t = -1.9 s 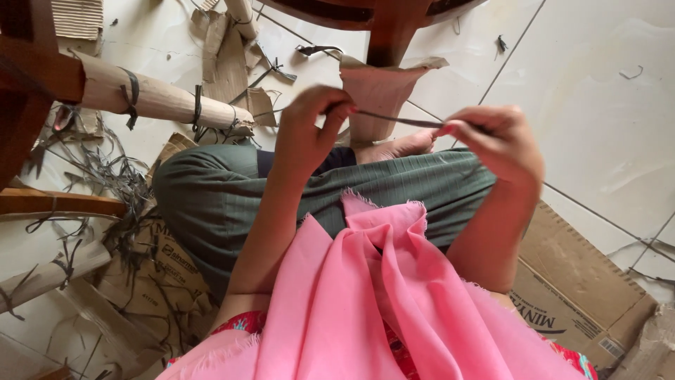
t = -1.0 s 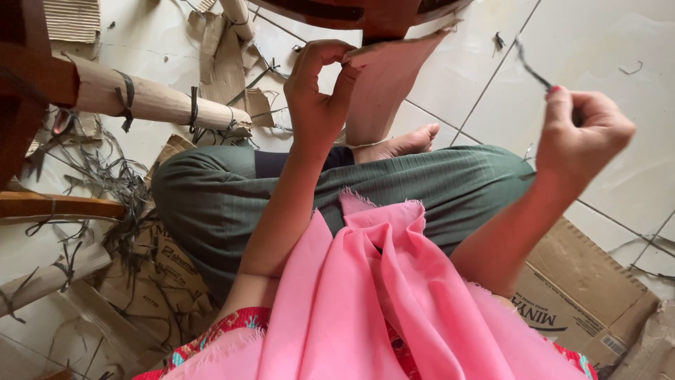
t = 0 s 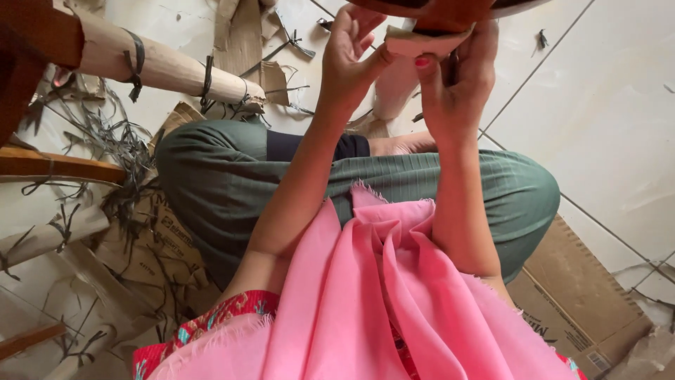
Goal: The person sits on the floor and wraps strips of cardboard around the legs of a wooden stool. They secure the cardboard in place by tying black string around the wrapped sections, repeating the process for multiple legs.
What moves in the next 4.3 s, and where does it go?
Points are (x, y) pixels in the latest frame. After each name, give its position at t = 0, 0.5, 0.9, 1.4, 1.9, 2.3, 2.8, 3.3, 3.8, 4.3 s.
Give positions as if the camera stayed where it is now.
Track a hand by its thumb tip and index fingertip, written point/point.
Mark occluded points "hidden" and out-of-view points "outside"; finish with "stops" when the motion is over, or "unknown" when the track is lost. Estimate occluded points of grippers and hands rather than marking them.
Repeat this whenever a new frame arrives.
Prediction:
black string: (447, 72) (432, 105) (322, 65) (361, 26) (427, 69) (447, 66) (449, 62) (426, 81) (418, 67) (423, 66)
brown cardboard strip: (402, 69) (402, 71) (398, 72) (398, 68) (408, 55) (408, 86) (405, 94) (404, 97) (407, 83) (407, 94)
left hand: (396, 46)/(375, 6) (404, 45)/(395, 9) (385, 34)/(381, 21) (324, 32)/(337, 42) (397, 95)/(402, 101) (410, 76)/(435, 70) (418, 75)/(436, 71) (407, 66)/(433, 69) (413, 60)/(426, 50) (417, 48)/(434, 35)
right hand: (425, 56)/(464, 7) (418, 53)/(431, 32) (403, 55)/(441, 48) (399, 51)/(440, 29) (405, 57)/(440, 33) (438, 70)/(441, 22) (430, 99)/(426, 105) (442, 84)/(435, 69) (438, 76)/(427, 71) (442, 62)/(426, 66)

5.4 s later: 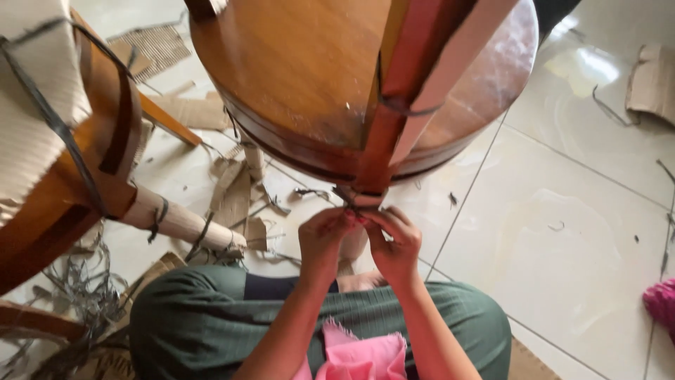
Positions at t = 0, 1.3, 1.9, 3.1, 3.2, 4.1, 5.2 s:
black string: (353, 209) (359, 208) (354, 207) (371, 196) (374, 200) (363, 215) (355, 204)
left hand: (355, 212)/(351, 208) (321, 204)/(324, 207) (349, 211)/(345, 209) (366, 208)/(359, 203) (362, 209)/(360, 204) (352, 210)/(367, 206) (343, 207)/(329, 195)
right hand: (365, 214)/(361, 213) (384, 209)/(386, 215) (385, 207)/(390, 211) (383, 204)/(387, 210) (384, 206)/(383, 213) (374, 211)/(371, 213) (365, 212)/(359, 215)

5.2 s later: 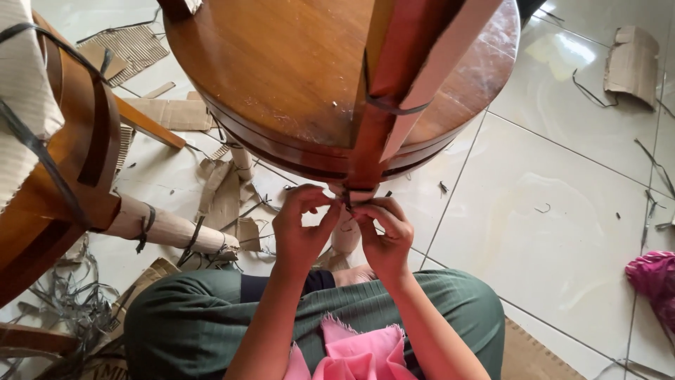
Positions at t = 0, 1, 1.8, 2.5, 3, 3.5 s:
left hand: (337, 203)/(322, 192) (346, 218)/(345, 216) (324, 205)/(332, 207) (313, 217)/(309, 205) (312, 281)/(313, 274) (297, 289)/(293, 285)
right hand: (359, 207)/(354, 211) (350, 221)/(352, 220) (359, 208)/(358, 213) (376, 234)/(387, 215) (343, 282)/(340, 274) (286, 245)/(283, 241)

